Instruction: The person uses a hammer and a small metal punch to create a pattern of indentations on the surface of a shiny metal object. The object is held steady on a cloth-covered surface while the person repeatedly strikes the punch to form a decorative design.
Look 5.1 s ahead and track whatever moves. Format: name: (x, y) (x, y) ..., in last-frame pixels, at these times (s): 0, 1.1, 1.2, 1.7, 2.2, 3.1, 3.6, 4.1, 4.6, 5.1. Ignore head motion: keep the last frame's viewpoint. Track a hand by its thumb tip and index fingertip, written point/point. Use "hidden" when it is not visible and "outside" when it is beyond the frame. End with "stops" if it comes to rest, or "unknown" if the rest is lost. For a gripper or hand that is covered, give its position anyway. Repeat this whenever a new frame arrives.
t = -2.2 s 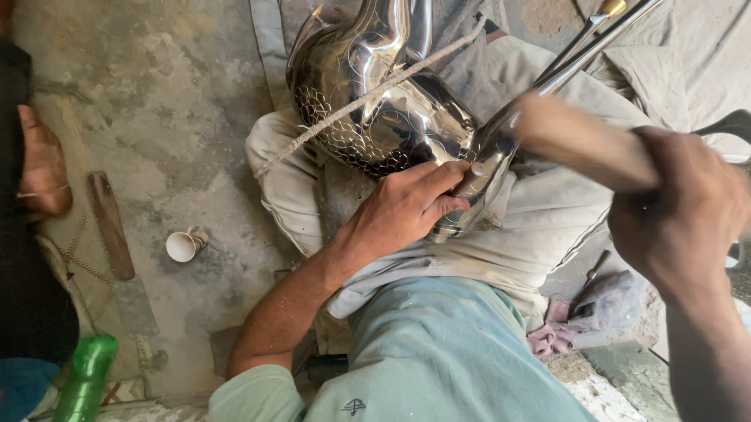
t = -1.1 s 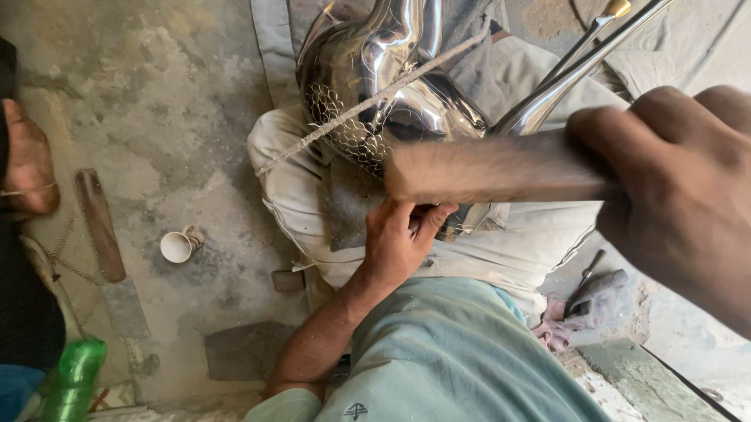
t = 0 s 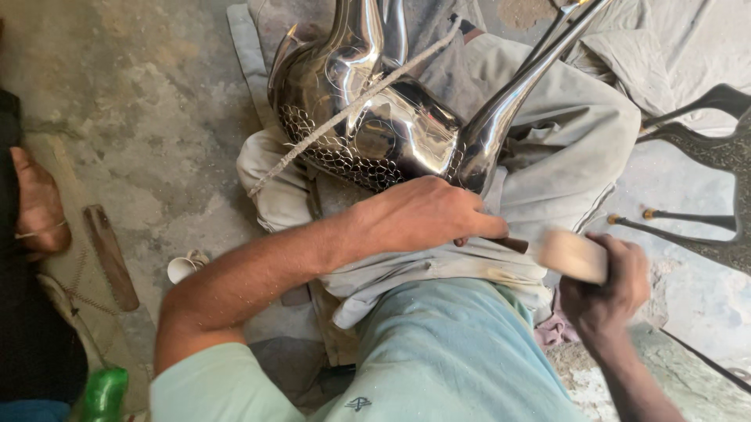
wooden mallet bar: (583, 259) (588, 169) (582, 162) (615, 181) (585, 174) (576, 179) (579, 225) (583, 195) (593, 217) (604, 139)
small metal punch: (502, 243) (436, 192) (439, 192) (470, 196) (451, 196) (476, 206) (491, 212) (402, 226) (310, 199) (281, 213)
shiny metal deer figure: (378, 123) (378, 123) (378, 123) (378, 123) (378, 123) (378, 123) (378, 123) (381, 130) (351, 93) (328, 108)
left hand: (470, 225)/(502, 228) (448, 218)/(442, 184) (450, 219)/(442, 182) (461, 219)/(470, 190) (456, 217)/(457, 186) (462, 219)/(450, 200) (469, 219)/(484, 200) (421, 239)/(404, 229) (324, 207)/(310, 199) (310, 214)/(287, 205)
right hand: (574, 250)/(595, 242) (613, 181)/(611, 161) (613, 161)/(614, 148) (621, 219)/(617, 178) (615, 189)/(612, 150) (620, 185)/(609, 147) (573, 238)/(591, 214) (548, 200)/(562, 189) (557, 218)/(573, 204) (550, 191)/(605, 144)

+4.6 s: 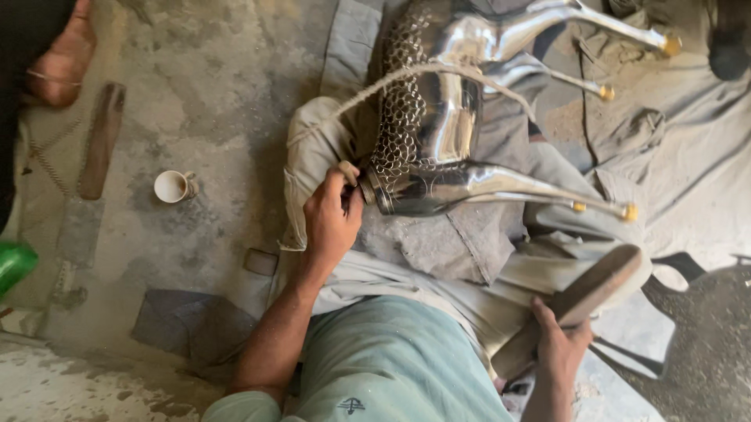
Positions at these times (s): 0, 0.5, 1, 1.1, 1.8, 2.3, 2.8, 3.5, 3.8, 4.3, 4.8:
wooden mallet bar: (568, 311) (618, 241) (557, 152) (577, 135) (446, 174) (468, 172) (537, 243) (496, 200) (464, 230) (472, 196) (539, 198)
small metal punch: (351, 178) (327, 174) (403, 161) (405, 157) hidden hidden (449, 213) hidden hidden hidden (391, 207)
left hand: (357, 191)/(352, 177) (353, 187)/(335, 170) (409, 187)/(405, 148) (411, 187)/(407, 148) (385, 213)/(370, 202) (398, 206)/(387, 203) (422, 207)/(454, 200) (402, 215)/(395, 202) (390, 221)/(380, 211) (396, 224)/(383, 210) (411, 212)/(396, 198)
right hand: (539, 298)/(555, 294) (559, 264)/(616, 246) (586, 184)/(586, 129) (586, 187)/(578, 127) (482, 179)/(452, 133) (519, 174)/(493, 119) (553, 250)/(564, 217) (544, 226)/(521, 170) (506, 215)/(474, 163) (515, 207)/(487, 150) (566, 215)/(541, 161)

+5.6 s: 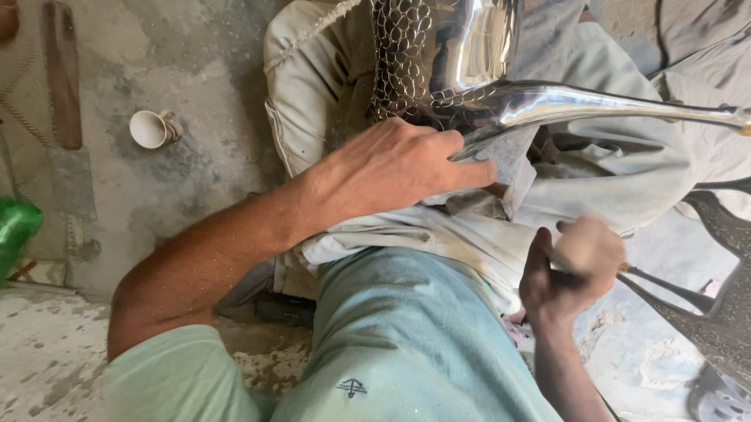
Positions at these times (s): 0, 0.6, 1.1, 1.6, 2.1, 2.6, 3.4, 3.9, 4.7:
wooden mallet bar: (583, 252) (638, 202) (538, 165) (525, 173) (526, 186) (667, 184) (596, 235) (611, 203) (584, 249)
small metal punch: (490, 188) (404, 140) hidden hidden hidden (469, 158) (436, 111) (412, 146) (502, 187)
left hand: (452, 164)/(492, 166) (432, 157)/(410, 135) (414, 167)/(399, 148) (407, 160)/(392, 150) (414, 159)/(400, 145) (448, 158)/(478, 140) (445, 141)/(453, 98) (434, 159)/(423, 132) (464, 171)/(513, 172)
right hand: (541, 232)/(590, 219) (600, 223)/(632, 207) (611, 213)/(623, 132) (619, 205)/(601, 110) (602, 196)/(597, 123) (623, 204)/(642, 192) (543, 254)/(572, 241) (612, 220)/(654, 185) (545, 226)/(575, 221)

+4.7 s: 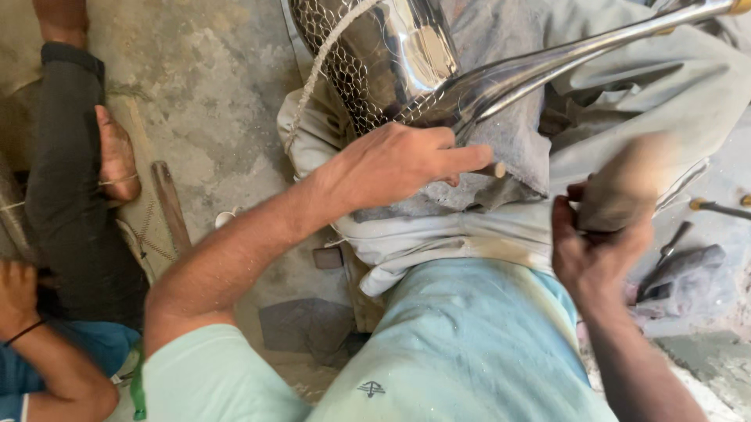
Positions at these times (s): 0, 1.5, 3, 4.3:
wooden mallet bar: (616, 197) (566, 201) (566, 230) (669, 140)
small metal punch: (487, 169) (480, 163) (506, 181) (411, 117)
left hand: (447, 168)/(490, 151) (455, 167)/(483, 150) (458, 172)/(496, 168) (430, 137)/(418, 103)
right hand: (564, 189)/(593, 172) (566, 220)/(588, 190) (564, 233)/(596, 222) (637, 173)/(689, 138)

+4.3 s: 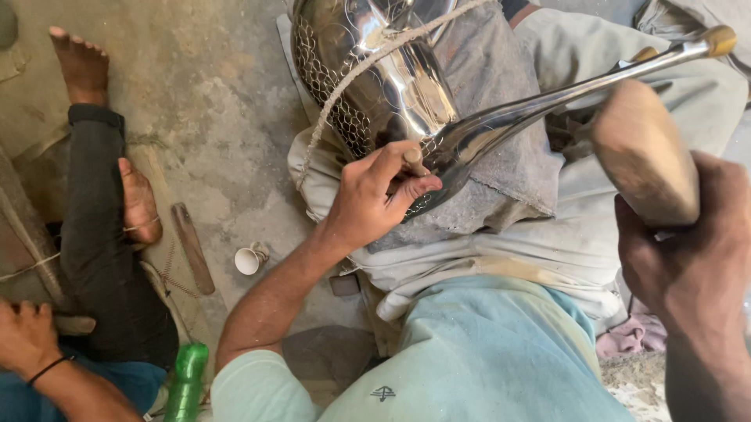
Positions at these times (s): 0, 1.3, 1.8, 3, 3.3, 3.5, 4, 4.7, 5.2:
wooden mallet bar: (655, 170) (613, 220) (658, 231) (621, 134) (621, 126) (610, 136) (632, 163) (548, 217) (663, 180)
small metal punch: (414, 164) (497, 190) (511, 198) (423, 163) (436, 165) (441, 171) (454, 185) (478, 203) (316, 224)
left hand: (433, 180)/(419, 153) (458, 192)/(497, 179) (461, 185)/(507, 184) (435, 178)/(427, 153) (444, 185)/(439, 151) (445, 190)/(440, 162) (437, 199)/(453, 170) (446, 208)/(483, 196) (340, 218)/(325, 212)
right hand: (629, 201)/(673, 169) (593, 229)/(618, 200) (589, 228)/(630, 213) (624, 159)/(619, 83) (627, 177)/(631, 100) (614, 173)/(637, 102) (596, 193)/(608, 146) (555, 216)/(572, 204) (622, 171)/(642, 160)

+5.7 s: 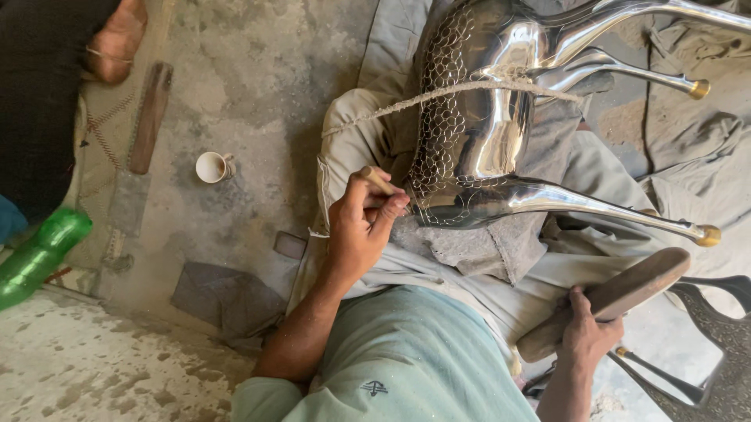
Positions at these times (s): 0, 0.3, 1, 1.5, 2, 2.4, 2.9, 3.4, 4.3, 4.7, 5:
wooden mallet bar: (604, 304) (630, 310) (441, 116) (463, 92) (488, 106) (529, 104) (564, 123) (622, 155) (569, 195) (569, 199) (575, 204)
small metal punch: (385, 186) (398, 159) (408, 170) (414, 164) (424, 167) (435, 162) (455, 168) (476, 178) (432, 203) (432, 203) (339, 184)
left hand: (401, 195)/(389, 179) (419, 173)/(406, 153) (434, 173)/(419, 171) (440, 172)/(423, 169) (450, 176)/(432, 177) (459, 177)/(444, 172) (473, 191)/(458, 174) (482, 211)/(479, 186) outside/(568, 409) (514, 259)/(491, 257) (365, 187)/(359, 183)
right hand: (577, 282)/(590, 279) (601, 282)/(624, 283) (447, 116)/(423, 69) (487, 83)/(453, 39) (535, 99)/(498, 59) (540, 94)/(513, 56) (606, 114)/(573, 71) (644, 174)/(649, 112) (583, 209)/(588, 179) (581, 200)/(584, 182) (570, 221)/(599, 190)

